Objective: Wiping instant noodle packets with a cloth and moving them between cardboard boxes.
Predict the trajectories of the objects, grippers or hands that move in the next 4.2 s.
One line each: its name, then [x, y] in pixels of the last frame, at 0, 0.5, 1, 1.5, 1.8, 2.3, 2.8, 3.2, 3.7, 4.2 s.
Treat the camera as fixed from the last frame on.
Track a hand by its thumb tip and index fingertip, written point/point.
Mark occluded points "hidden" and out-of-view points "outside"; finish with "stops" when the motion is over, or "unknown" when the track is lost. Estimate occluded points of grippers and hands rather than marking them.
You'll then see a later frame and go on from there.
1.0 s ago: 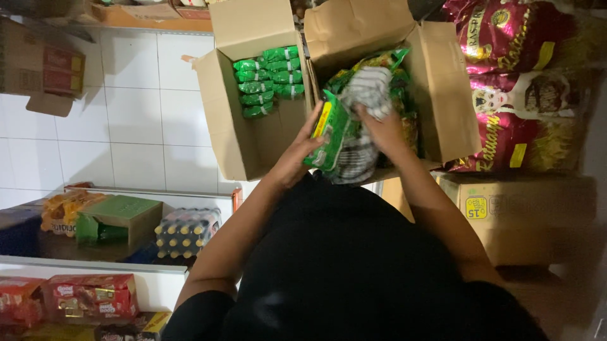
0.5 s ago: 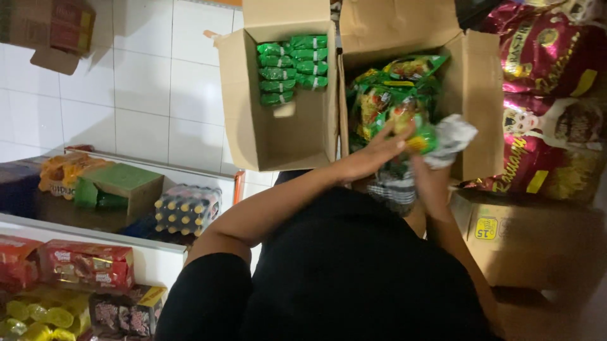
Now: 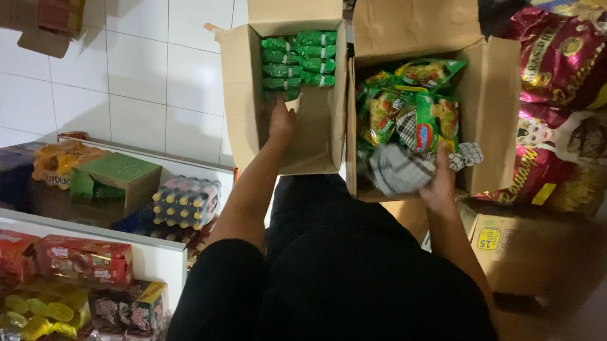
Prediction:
white checkered cloth: [410, 169] [472, 184] [326, 107] [417, 125] [336, 150] [375, 120] [429, 147] [427, 125] [473, 170] [418, 142]
green instant noodle packet: [436, 123] [424, 121] stops
green instant noodle packet: [282, 96] [288, 97] [315, 109] [366, 132] [354, 137] [339, 142] [397, 125] [373, 86] stops
green instant noodle packet: [282, 83] [282, 83] [282, 83] [282, 83] [282, 83] [282, 83] [282, 83] [282, 83] [270, 102] [266, 105]
left hand: [288, 101]/[280, 92] [284, 100]/[284, 99] [324, 130]/[323, 108] [340, 132]/[333, 105] [319, 113]/[350, 122] [326, 130]/[343, 135] [354, 123]/[352, 106] [295, 125]/[291, 122] [274, 119]/[279, 119] [276, 106]/[268, 106]
right hand: [447, 148]/[425, 147] [482, 182]/[482, 169] [323, 158]/[327, 121] [384, 126]/[403, 106] [331, 185]/[339, 140] [368, 114]/[380, 105] [402, 139]/[413, 118] [407, 120]/[420, 114] [468, 168]/[490, 156] [399, 152]/[407, 139]

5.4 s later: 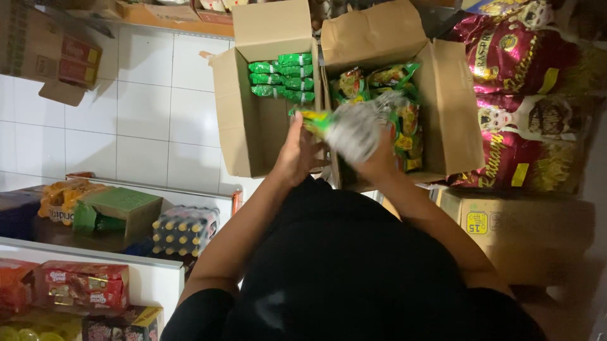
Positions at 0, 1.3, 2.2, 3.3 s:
white checkered cloth: [360, 128] [461, 124] [450, 102] [339, 127]
green instant noodle packet: [318, 123] [369, 128] [363, 122] hidden
green instant noodle packet: [268, 91] [268, 91] [285, 86] [313, 89]
left hand: [296, 113]/[313, 109] [374, 131]/[361, 110] [296, 93]/[289, 95] [308, 96]/[328, 98]
right hand: [341, 123]/[355, 102] [453, 114]/[471, 104] [437, 100]/[451, 87] [335, 133]/[357, 100]

